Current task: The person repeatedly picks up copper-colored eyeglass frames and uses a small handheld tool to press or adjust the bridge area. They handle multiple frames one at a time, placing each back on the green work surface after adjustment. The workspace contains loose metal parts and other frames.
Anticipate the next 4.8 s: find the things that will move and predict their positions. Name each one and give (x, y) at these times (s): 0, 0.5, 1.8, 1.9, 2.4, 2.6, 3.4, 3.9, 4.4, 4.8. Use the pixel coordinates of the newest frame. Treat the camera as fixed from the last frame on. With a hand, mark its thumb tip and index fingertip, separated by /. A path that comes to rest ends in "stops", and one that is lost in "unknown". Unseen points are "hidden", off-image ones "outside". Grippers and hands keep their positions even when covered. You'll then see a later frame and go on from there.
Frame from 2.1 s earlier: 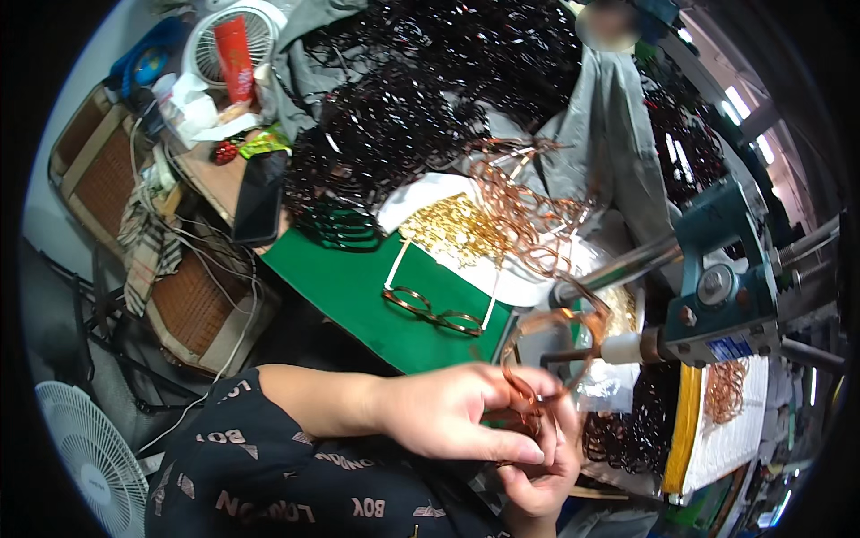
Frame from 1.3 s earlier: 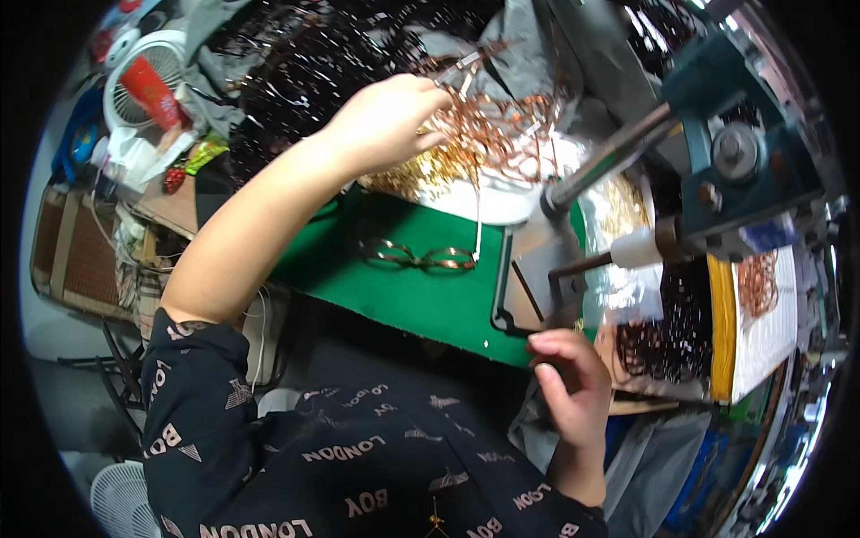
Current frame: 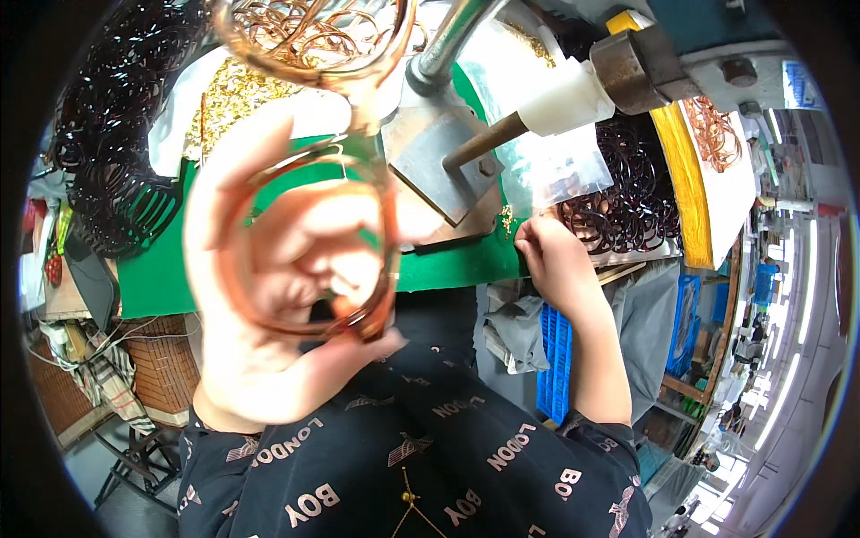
copper eyeglass frame: (352, 141) (419, 131) (521, 1) outside (519, 21) (495, 24) (503, 43) (514, 58) (512, 52) (503, 49)
left hand: (379, 320)/(243, 102) (474, 295)/(367, 144) (608, 156)/(496, 2) (601, 144)/outside (590, 185)/(474, 1) (565, 217)/(462, 17) (565, 248)/(473, 32) (552, 252)/(471, 47) (577, 265)/(466, 42) (567, 245)/(460, 40)
right hand: (524, 242)/(528, 240) (484, 279)/(503, 259) unknown

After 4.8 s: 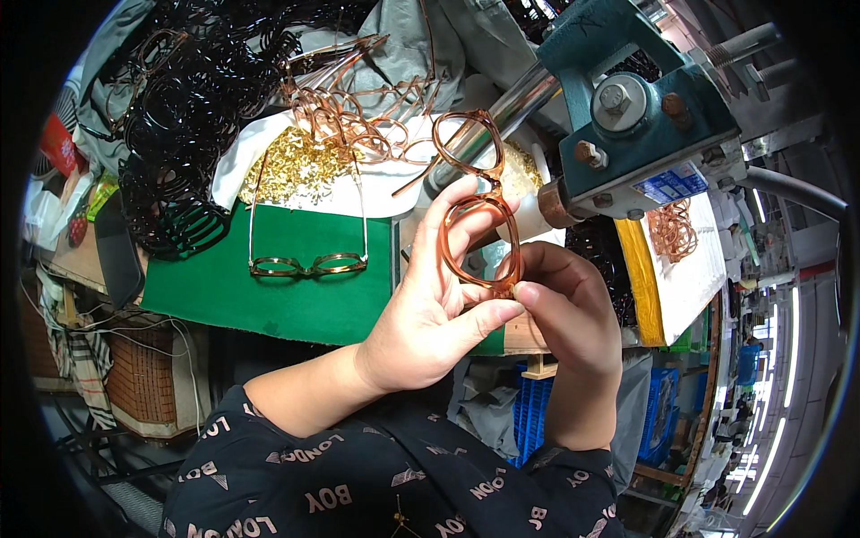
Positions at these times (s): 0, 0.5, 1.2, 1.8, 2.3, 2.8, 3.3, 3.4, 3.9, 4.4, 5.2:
copper eyeglass frame: (490, 184) (490, 185) (492, 186) (497, 180) (505, 174) (501, 141) (465, 184) (410, 217) (373, 305) (413, 386) (428, 368)
left hand: (515, 307)/(466, 175) (515, 310)/(465, 178) (515, 310)/(466, 176) (519, 307)/(477, 172) (528, 295)/(483, 165) (545, 248)/(486, 141) (498, 249)/(459, 127) (441, 271)/(412, 134) (422, 423)/(421, 250) (445, 438)/(463, 420) (457, 399)/(458, 381)
right hand: (518, 289)/(503, 269) (523, 280)/(504, 268) (515, 285)/(504, 276) (528, 275)/(511, 268) (562, 261)/(524, 254) unknown

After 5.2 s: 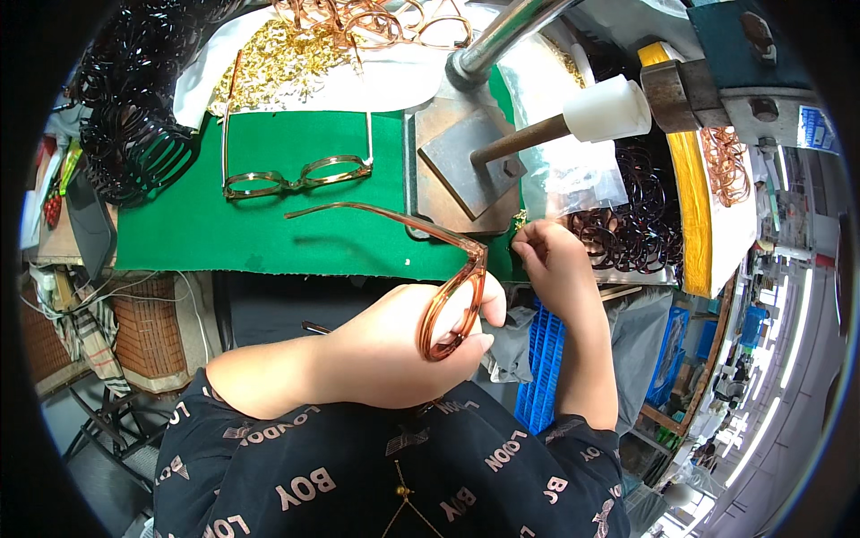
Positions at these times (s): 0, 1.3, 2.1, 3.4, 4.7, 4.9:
copper eyeglass frame: (453, 307) (480, 286) (476, 305) (475, 350) (473, 358) (473, 357)
left hand: (489, 350)/(491, 325) (493, 320)/(499, 294) (515, 330)/(515, 311) (516, 384)/(519, 370) (529, 388)/(532, 368) (528, 383)/(533, 365)
right hand: (520, 246)/(521, 242) (502, 252)/(508, 243) (499, 268)/(510, 256) (513, 287)/(505, 260) (531, 264)/(508, 233) (534, 259)/(506, 230)

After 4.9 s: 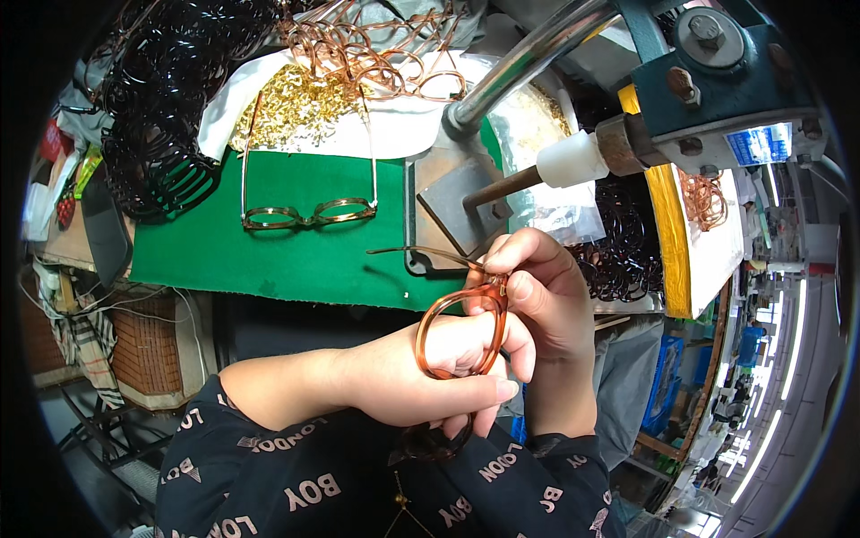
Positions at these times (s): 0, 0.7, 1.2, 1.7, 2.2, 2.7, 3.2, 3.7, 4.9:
copper eyeglass frame: (464, 370) (465, 354) (145, 335) (122, 383) (149, 344) (318, 375) (436, 353) (466, 337) (465, 353)
left hand: (512, 392)/(517, 378) (516, 369)/(517, 357) (287, 436)/(298, 438) (210, 460)/(214, 435) (237, 429)/(249, 409) (361, 430)/(385, 397) (462, 398)/(473, 379) (496, 368)/(499, 350) (506, 375)/(508, 364)
right hand: (513, 286)/(491, 264) (503, 260)/(481, 247) (467, 288)/(465, 278) (315, 262)/(325, 255) (415, 305)/(417, 295) (528, 285)/(531, 285) (517, 288)/(519, 291) (516, 296)/(520, 289) (494, 301)/(502, 287)

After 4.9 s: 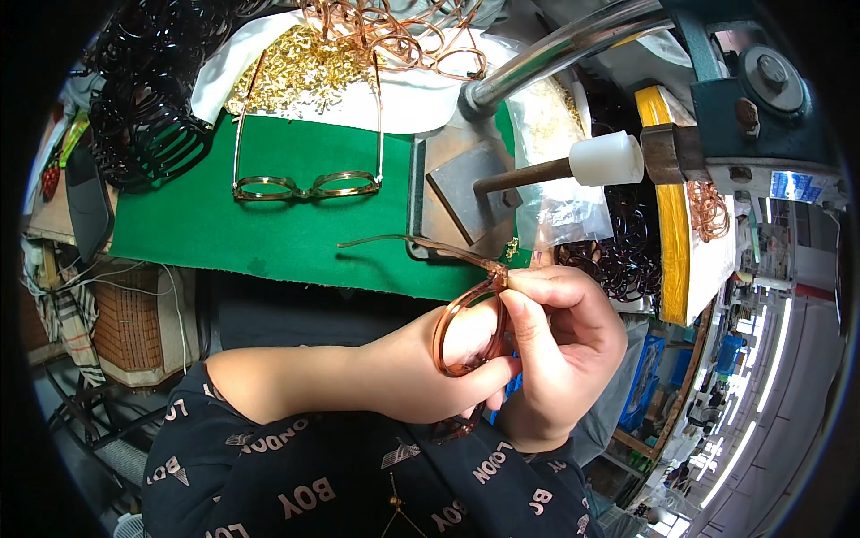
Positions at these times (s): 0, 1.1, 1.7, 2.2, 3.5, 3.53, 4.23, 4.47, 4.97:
copper eyeglass frame: (473, 350) (475, 362) (488, 362) (484, 357) (495, 353) (495, 352) (496, 347) (502, 343) (570, 258)
left hand: (512, 373)/(514, 362) (520, 381)/(519, 369) (525, 387)/(522, 385) (530, 375)/(526, 380) (535, 368)/(531, 371) (536, 366)/(532, 371) (539, 363)/(542, 363) (547, 358)/(551, 363) (620, 266)/(616, 291)
right hand: (508, 297)/(520, 283) (509, 287)/(511, 269) (529, 272)/(524, 257) (538, 254)/(518, 245) (536, 261)/(533, 244) (536, 260)/(532, 242) (550, 234)/(530, 227) (566, 235)/(539, 220) (625, 253)/(604, 221)

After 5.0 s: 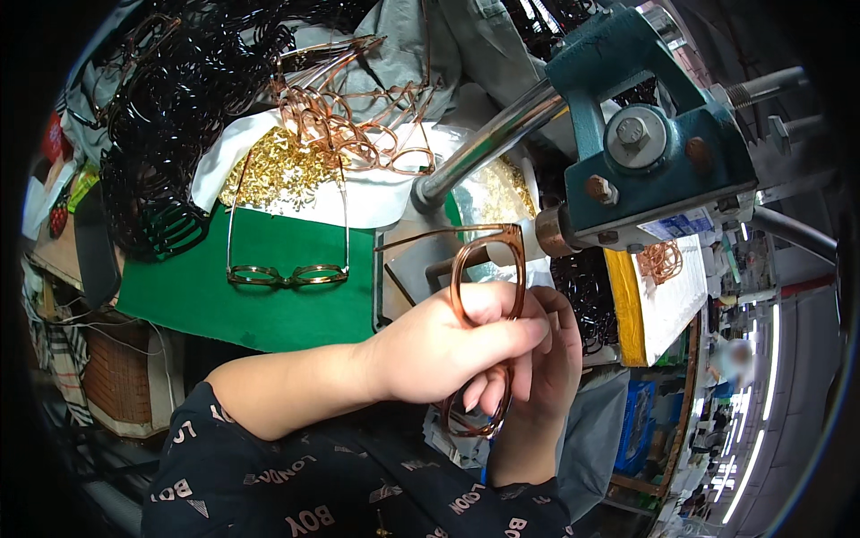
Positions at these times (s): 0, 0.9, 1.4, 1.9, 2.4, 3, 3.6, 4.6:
copper eyeglass frame: (489, 327) (524, 309) (532, 319) (481, 329) (462, 374) (305, 303) (304, 317) (304, 317)
left hand: (532, 327)/(536, 348) (564, 296)/(566, 331) (570, 312)/(581, 339) (528, 324)/(539, 352) (481, 414)/(477, 405) (349, 335)/(332, 329) (320, 295)/(324, 253) (429, 13)/(454, 32)
right hand: (554, 314)/(533, 290) (624, 310)/(622, 281) unknown

